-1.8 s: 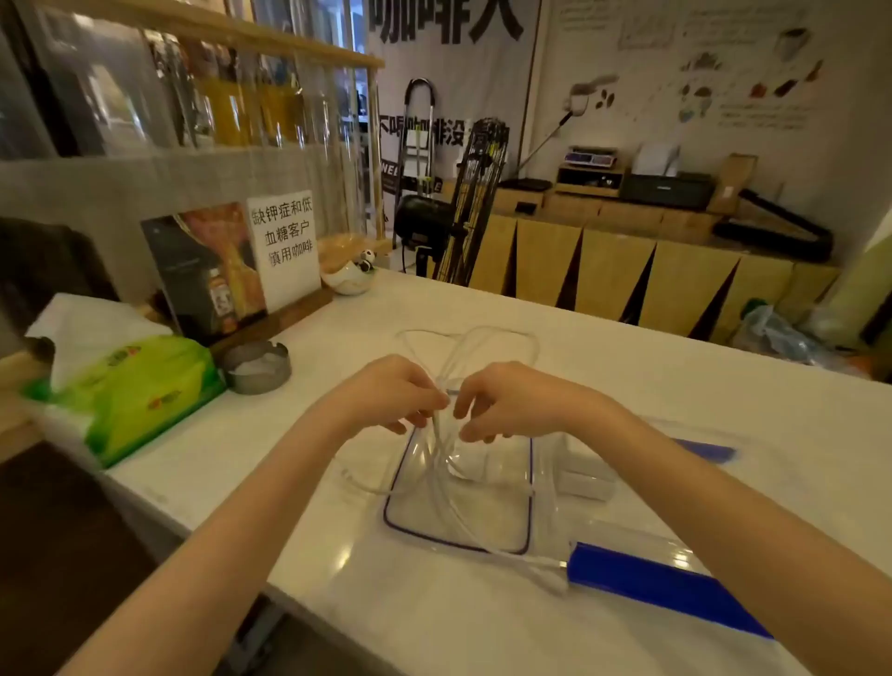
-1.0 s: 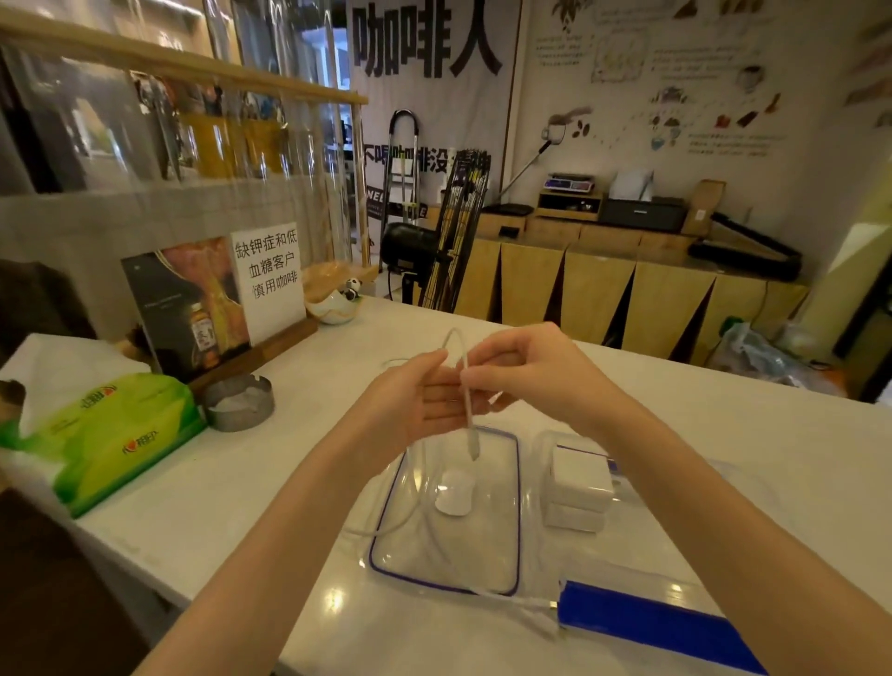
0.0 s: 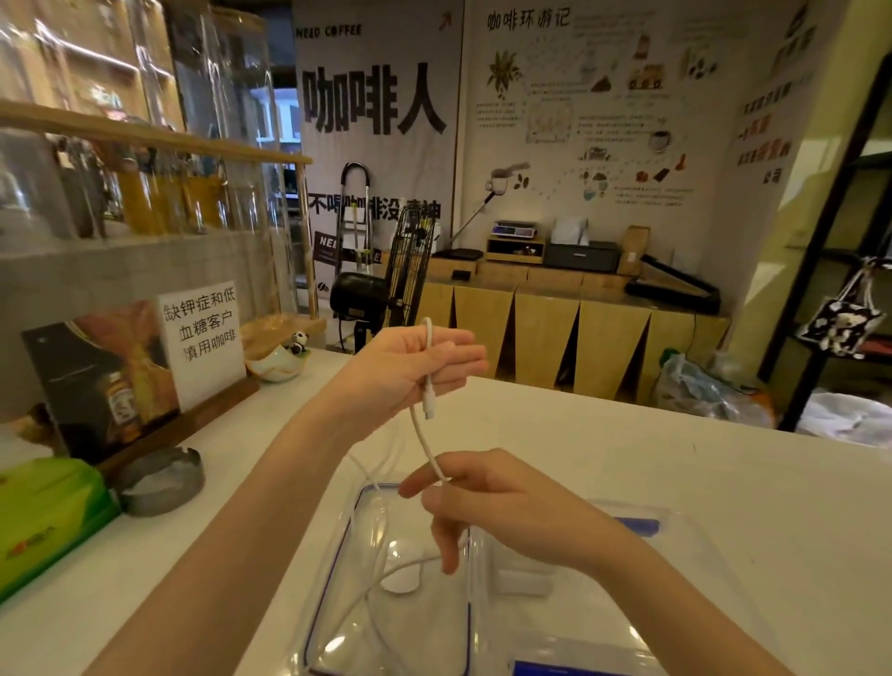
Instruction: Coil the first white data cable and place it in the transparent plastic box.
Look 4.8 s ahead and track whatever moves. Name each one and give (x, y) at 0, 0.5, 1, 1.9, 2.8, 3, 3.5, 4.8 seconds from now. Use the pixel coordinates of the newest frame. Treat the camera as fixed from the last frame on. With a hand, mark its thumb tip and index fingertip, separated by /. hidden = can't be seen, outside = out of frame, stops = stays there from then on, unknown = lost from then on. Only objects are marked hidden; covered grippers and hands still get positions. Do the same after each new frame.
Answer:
white data cable: (429, 453) (465, 459) (444, 431) (461, 378) (506, 366) (471, 382) (490, 368) (429, 382)
left hand: (455, 348)/(478, 336) (436, 364)/(464, 414) (424, 340)/(462, 352) (479, 352)/(502, 397) unknown
right hand: (419, 487)/(390, 495) (438, 374)/(419, 371) (421, 339)/(397, 334) (481, 362)/(453, 356) (511, 356)/(496, 386) (474, 387)/(449, 424) (499, 382)/(485, 393) (449, 455)/(424, 467)

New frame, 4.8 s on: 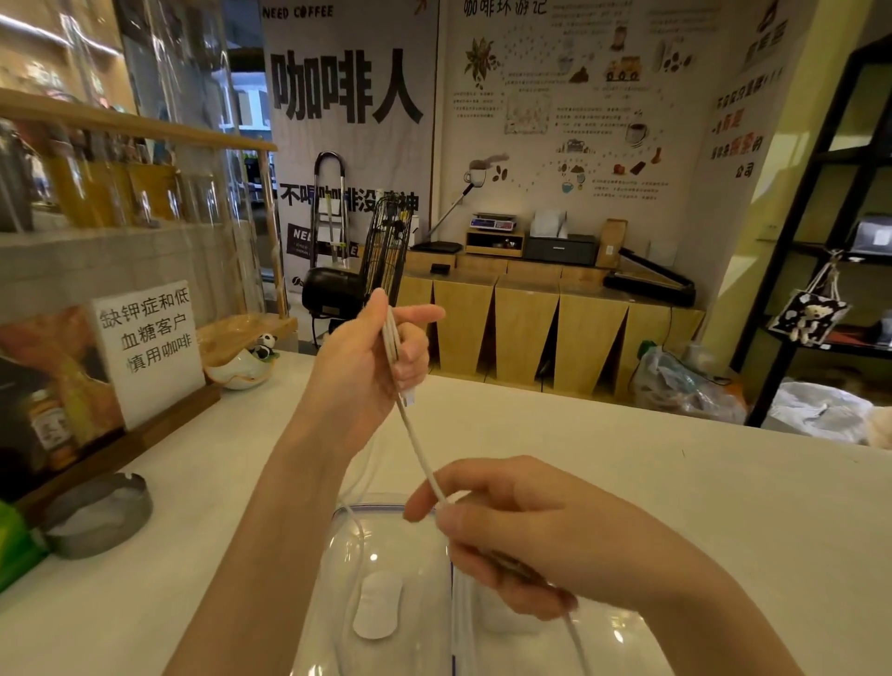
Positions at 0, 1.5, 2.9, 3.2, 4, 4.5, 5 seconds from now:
white data cable: (404, 404) (451, 400) (559, 413) (563, 410) (546, 432) (543, 408) (557, 411)
left hand: (384, 293)/(446, 315) (443, 318)/(494, 342) (573, 392)/(576, 392) (551, 374)/(545, 412) (533, 391)/(528, 432) (532, 369)/(542, 415) (537, 372)/(527, 424)
right hand: (428, 498)/(398, 512) (462, 461)/(439, 469) (571, 370)/(561, 393) (573, 362)/(566, 404) (526, 402)/(516, 400) (538, 386)/(518, 361) (582, 347)/(570, 430)

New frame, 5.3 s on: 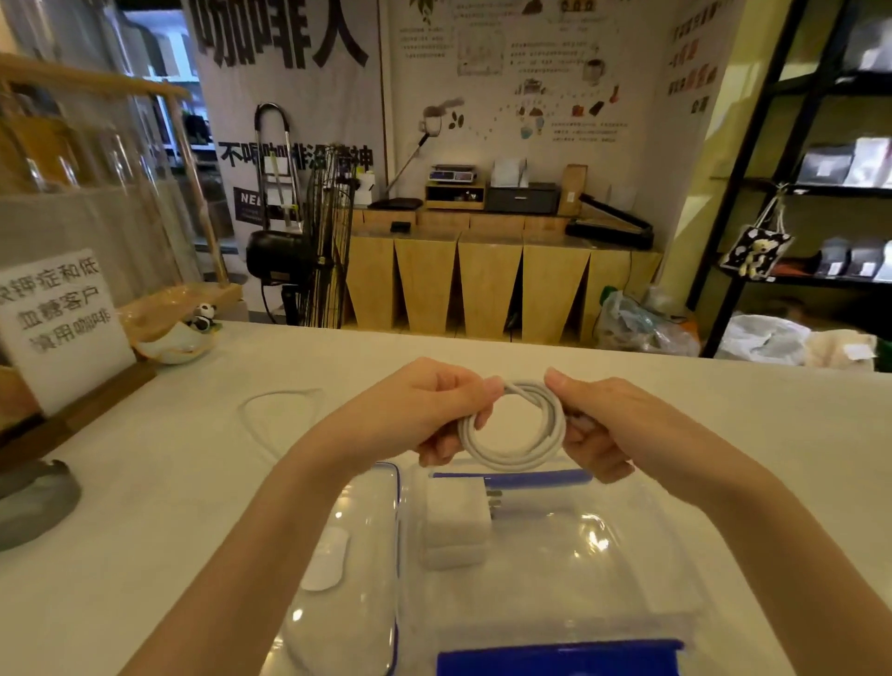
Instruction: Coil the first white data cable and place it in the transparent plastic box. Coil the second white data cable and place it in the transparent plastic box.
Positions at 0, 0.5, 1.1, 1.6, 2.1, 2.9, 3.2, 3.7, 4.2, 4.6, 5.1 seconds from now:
white data cable: (511, 425) (569, 503) (584, 546) (584, 542) (573, 544) stops
white data cable: (265, 432) (265, 432) (265, 432) (265, 432) (265, 432) (295, 522) (312, 512) (328, 414) (372, 329) (419, 338) (306, 393)
left hand: (506, 380)/(488, 428) (552, 464)/(549, 497) (546, 520)/(545, 517) (545, 513)/(531, 523) (507, 449)/(527, 450) (272, 562)/(271, 558) (277, 521)/(284, 530) (268, 516)/(280, 505) (353, 413)/(396, 456) (402, 358)/(441, 364) (272, 311)/(312, 301)
right hand: (534, 369)/(581, 451) (581, 481)/(579, 498) (599, 494)/(585, 480) (597, 503)/(582, 482) (526, 435)/(518, 440) (254, 628)/(301, 617) (269, 578)/(295, 587) (324, 401)/(315, 422) (339, 332)/(317, 346) (328, 308)/(308, 291) (268, 468)/(252, 465)

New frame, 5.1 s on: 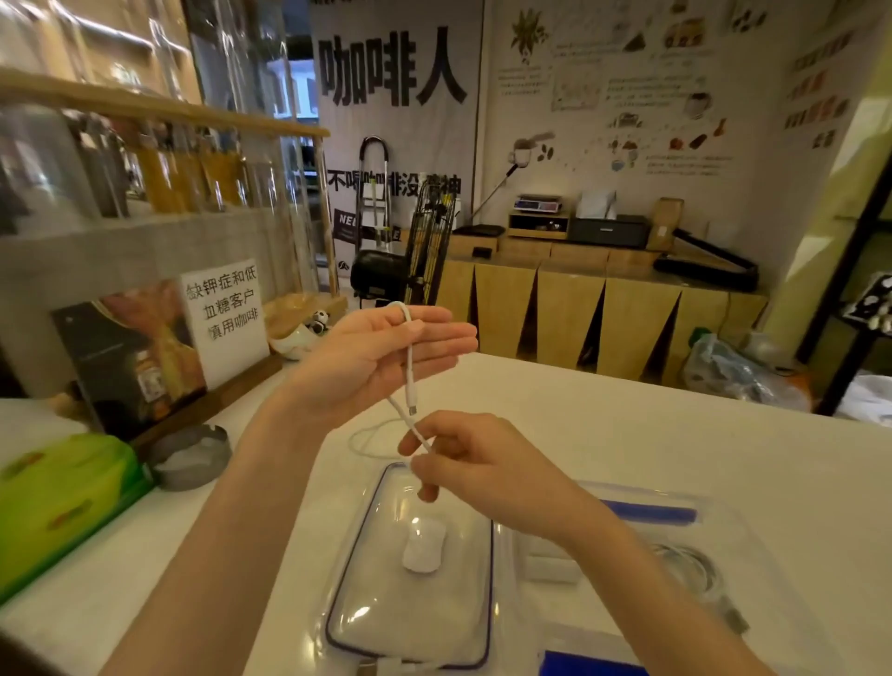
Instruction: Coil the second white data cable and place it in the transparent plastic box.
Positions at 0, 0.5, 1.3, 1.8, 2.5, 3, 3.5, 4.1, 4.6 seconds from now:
white data cable: (408, 397) (411, 427) (379, 380) (315, 387) (331, 436) (304, 428) (303, 338) (351, 390) (349, 410)
left hand: (421, 322)/(454, 317) (427, 406)/(452, 437) (374, 228)/(442, 237) (319, 280)/(356, 295) (333, 399)/(322, 458) (267, 387)/(255, 427) (210, 330)/(221, 386) (313, 312)/(349, 332) (333, 323)/(373, 341)
right hand: (411, 452)/(395, 448) (415, 405)/(400, 405) (361, 439)/(332, 428) (315, 456)/(285, 461) (325, 413)/(329, 401) (276, 469)/(271, 496) (314, 348)/(303, 359) (360, 403)/(339, 427) (368, 457)/(342, 461)

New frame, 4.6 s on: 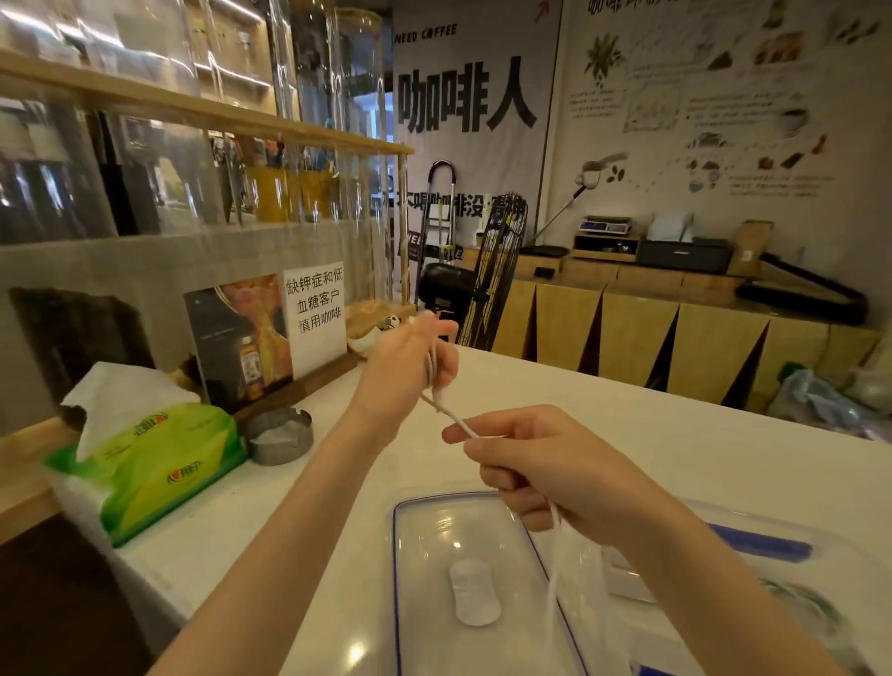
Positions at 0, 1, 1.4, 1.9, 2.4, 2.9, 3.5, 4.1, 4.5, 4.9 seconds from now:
white data cable: (438, 397) (470, 361) (415, 385) (474, 434) (451, 376) (432, 391) (476, 392) (489, 417) (536, 388) (531, 389)
left hand: (429, 312)/(465, 332) (429, 303)/(471, 302) (407, 292)/(443, 308) (492, 387)/(500, 480) (422, 294)/(450, 316) (453, 359)/(475, 399) (480, 320)/(483, 388) (464, 339)/(494, 415) (534, 357)/(546, 382) (508, 374)/(518, 420)
right hand: (463, 439)/(437, 440) (488, 396)/(452, 381) (444, 425)/(402, 433) (519, 373)/(500, 409) (465, 412)/(435, 419) (441, 439)/(433, 464) (517, 352)/(482, 367) (502, 382)/(510, 427) (554, 354)/(545, 392) (552, 367)/(537, 385)

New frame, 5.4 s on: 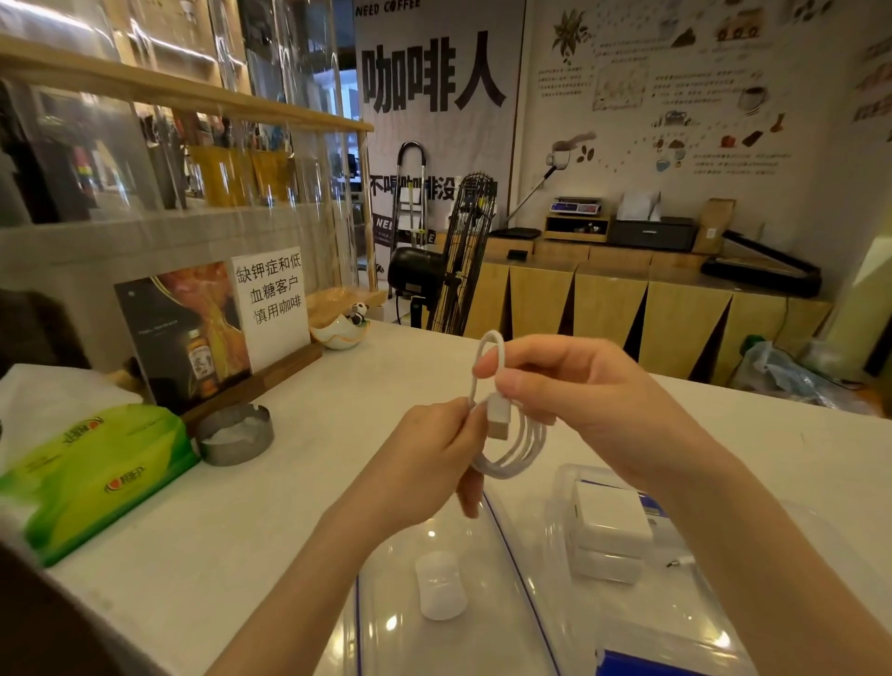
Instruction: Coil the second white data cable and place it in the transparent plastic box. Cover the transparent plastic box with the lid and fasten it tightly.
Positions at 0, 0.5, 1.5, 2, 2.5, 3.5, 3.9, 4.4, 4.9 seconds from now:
white data cable: (505, 422) (475, 398) (470, 388) (470, 382) (584, 422) (689, 603) (682, 605) (678, 597) (678, 597)
left hand: (490, 402)/(492, 450) (461, 378)/(468, 423) (438, 363)/(456, 419) (433, 354)/(458, 408) (559, 387)/(576, 445) (678, 574)/(662, 573) (663, 572)/(657, 570) (558, 500)/(581, 486) (362, 534)/(339, 521)
right hand: (490, 374)/(466, 372) (484, 371)/(484, 368) (508, 327)/(490, 375) (509, 365)/(487, 405) (606, 407)/(598, 416) (704, 586)/(711, 587) (695, 581)/(683, 553) (602, 458)/(601, 467) (461, 460)/(455, 451)

